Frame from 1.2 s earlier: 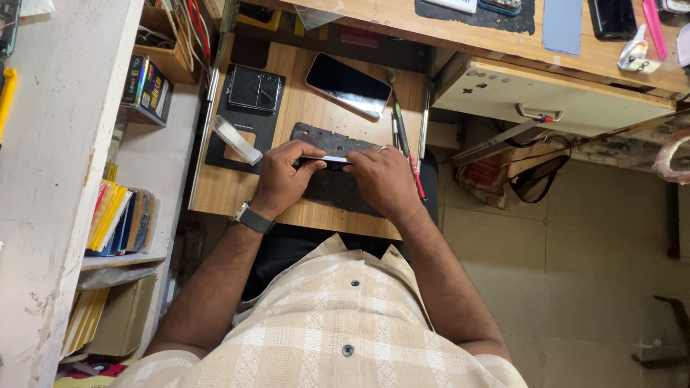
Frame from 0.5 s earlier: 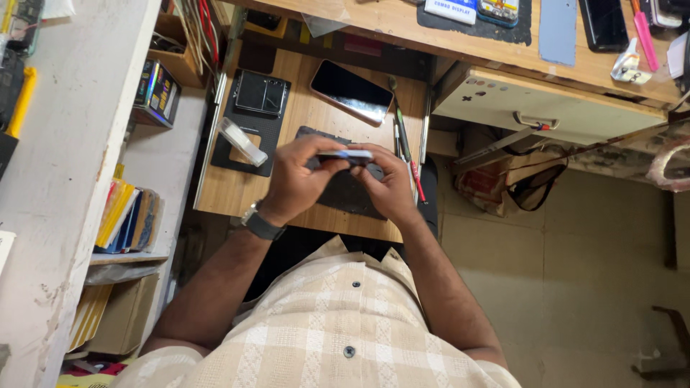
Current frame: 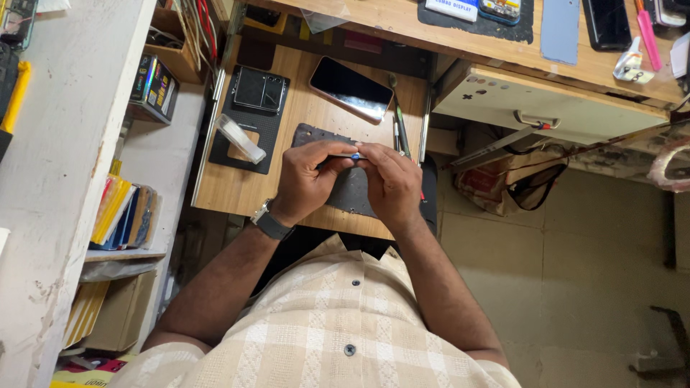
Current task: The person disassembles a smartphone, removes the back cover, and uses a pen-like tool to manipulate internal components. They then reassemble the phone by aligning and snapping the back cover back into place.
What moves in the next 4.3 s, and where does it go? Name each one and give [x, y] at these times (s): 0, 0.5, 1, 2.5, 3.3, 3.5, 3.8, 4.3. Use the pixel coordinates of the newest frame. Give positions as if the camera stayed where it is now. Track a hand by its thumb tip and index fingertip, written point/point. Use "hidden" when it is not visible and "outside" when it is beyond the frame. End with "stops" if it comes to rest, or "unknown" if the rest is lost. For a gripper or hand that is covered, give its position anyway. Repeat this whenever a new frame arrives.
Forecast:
white-edged smartphone: [347, 157] [343, 152] [344, 151] [379, 144] [347, 154] stops
thin silver pen-like tool: [396, 135] [396, 135] [396, 135] [396, 135] [396, 135] [396, 135] [396, 135] [375, 137]
left hand: [353, 160]/[355, 148] [338, 161]/[333, 133] [331, 159]/[329, 144] [356, 180]/[354, 159] [337, 177]/[338, 155] stops
right hand: [357, 156]/[358, 147] [351, 163]/[350, 142] [351, 161]/[351, 152] [386, 148]/[359, 132] [386, 158]/[392, 160] [402, 184]/[409, 184] [403, 175]/[405, 175] [389, 154]/[399, 162]

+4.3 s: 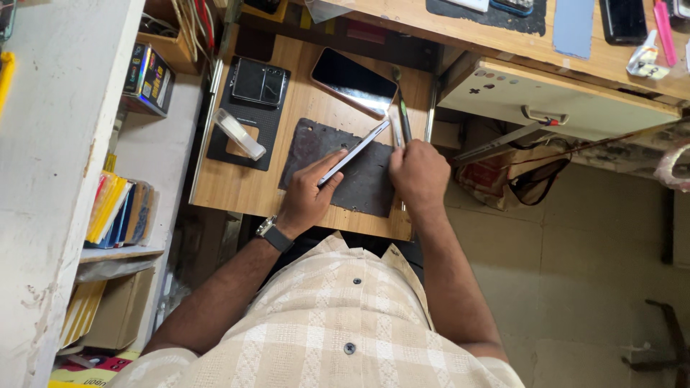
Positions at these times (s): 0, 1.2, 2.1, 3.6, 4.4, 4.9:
right hand: [399, 149]/[409, 158] [346, 186]/[344, 179] [341, 192]/[340, 184] [343, 189]/[340, 181] [343, 189]/[339, 181] [337, 191]/[336, 184]

